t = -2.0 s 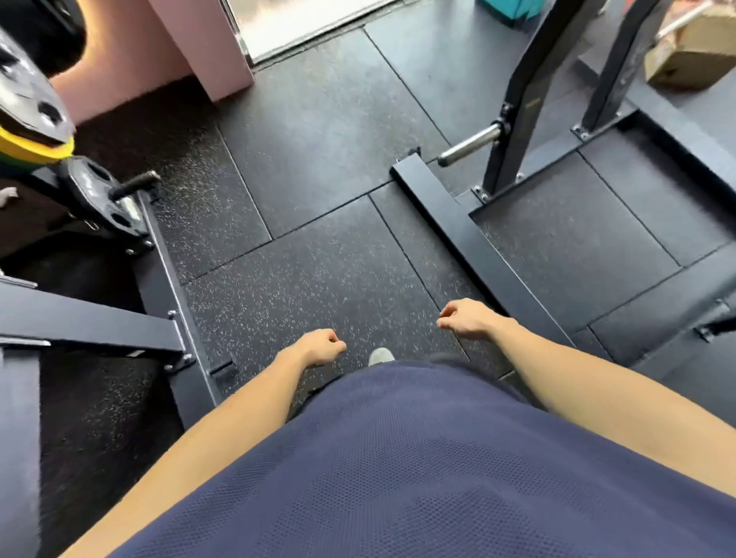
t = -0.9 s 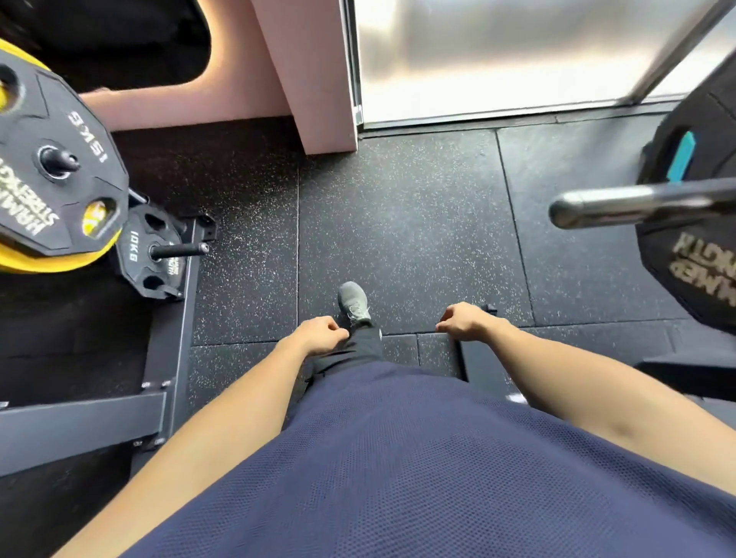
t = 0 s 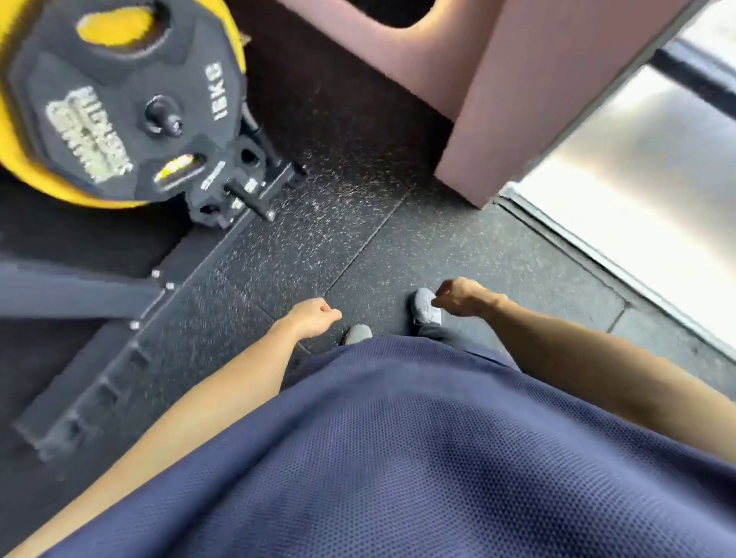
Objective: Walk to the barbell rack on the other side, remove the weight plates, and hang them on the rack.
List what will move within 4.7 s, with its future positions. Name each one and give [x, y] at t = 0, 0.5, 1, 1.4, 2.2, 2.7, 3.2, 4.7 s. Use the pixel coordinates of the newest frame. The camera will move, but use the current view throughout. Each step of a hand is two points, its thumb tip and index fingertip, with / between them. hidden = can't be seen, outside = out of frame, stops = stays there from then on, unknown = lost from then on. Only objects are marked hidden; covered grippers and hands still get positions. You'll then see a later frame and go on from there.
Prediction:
left hand: [340, 312]/[331, 317] [352, 311]/[338, 313] [160, 179]/[119, 177] outside unknown
right hand: [434, 296]/[439, 295] [405, 252]/[402, 232] [257, 132]/[244, 95] outside unknown

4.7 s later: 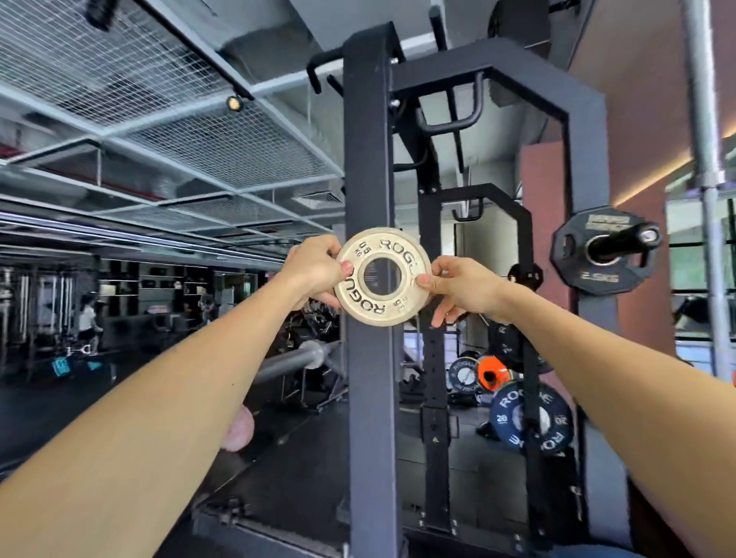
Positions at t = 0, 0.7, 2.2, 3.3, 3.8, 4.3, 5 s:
small cream Rogue weight plate: [382, 276] [243, 300] [113, 402] [175, 405] [238, 381] [285, 366] [312, 355]
left hand: [348, 266]/[344, 266] [220, 291]/[220, 290] [97, 388]/[95, 388] [154, 394]/[157, 386] [216, 374]/[217, 371] [264, 362]/[267, 358] [293, 352]/[295, 350]
right hand: [418, 279]/[432, 284] [272, 298]/[281, 304] [126, 406]/[146, 413] [188, 413]/[199, 418] [251, 386]/[257, 393] [296, 368]/[301, 373] [321, 357]/[323, 361]

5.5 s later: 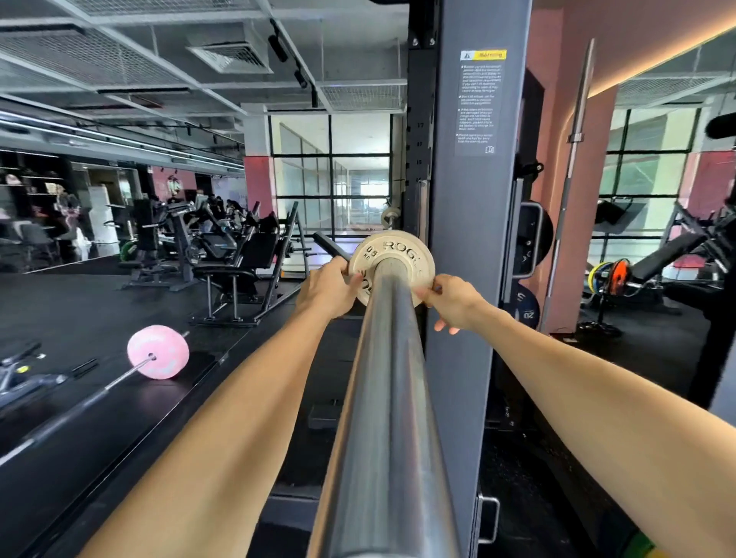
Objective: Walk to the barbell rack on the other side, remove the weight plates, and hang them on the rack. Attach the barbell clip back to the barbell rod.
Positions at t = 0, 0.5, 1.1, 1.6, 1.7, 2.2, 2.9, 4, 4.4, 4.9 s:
black barbell clip: [234, 481] [234, 481] [234, 481] [234, 481] [234, 481] [234, 479] [145, 468] outside outside outside
left hand: [361, 275]/[350, 280] [224, 348]/[211, 327] [110, 390]/[109, 362] [205, 452]/[209, 438] [214, 474]/[218, 461] [217, 491]/[222, 481] [112, 481]/[120, 480] outside unknown
right hand: [415, 293]/[427, 307] [291, 371]/[311, 346] [177, 392]/[205, 363] [242, 441]/[251, 429] [249, 456]/[255, 446] [255, 471]/[257, 469] [158, 432]/[173, 443] outside/[212, 523] unknown

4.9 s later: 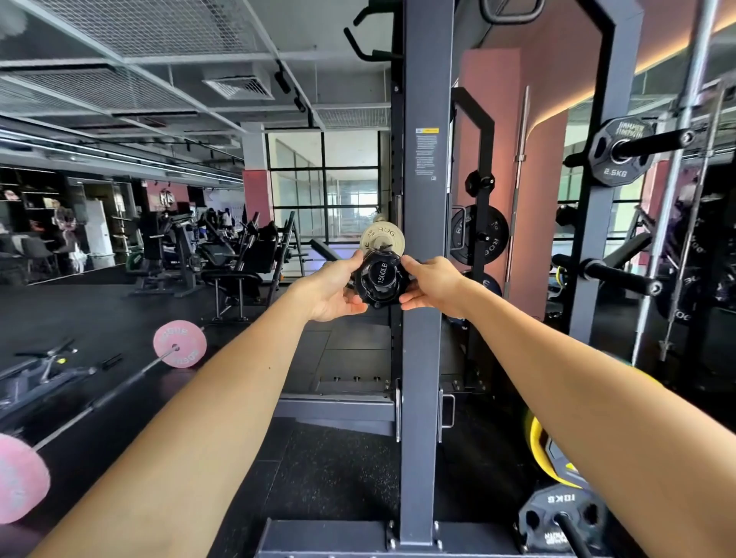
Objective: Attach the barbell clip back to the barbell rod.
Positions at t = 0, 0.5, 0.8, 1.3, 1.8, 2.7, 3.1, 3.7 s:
black barbell clip: [381, 277] [383, 274] [384, 264] [383, 251] [383, 246] stops
left hand: [365, 255]/[376, 278] [360, 255]/[364, 270] [364, 250]/[376, 268] [369, 241]/[376, 257] [370, 234]/[372, 247] [373, 233]/[375, 244] [381, 219]/[387, 241] [379, 228]/[382, 246]
right hand: [398, 256]/[400, 276] [398, 254]/[402, 271] [399, 254]/[402, 269] [393, 240]/[398, 251] [392, 237]/[396, 248] [403, 239]/[383, 223] [397, 238]/[379, 224] [392, 239]/[392, 235]

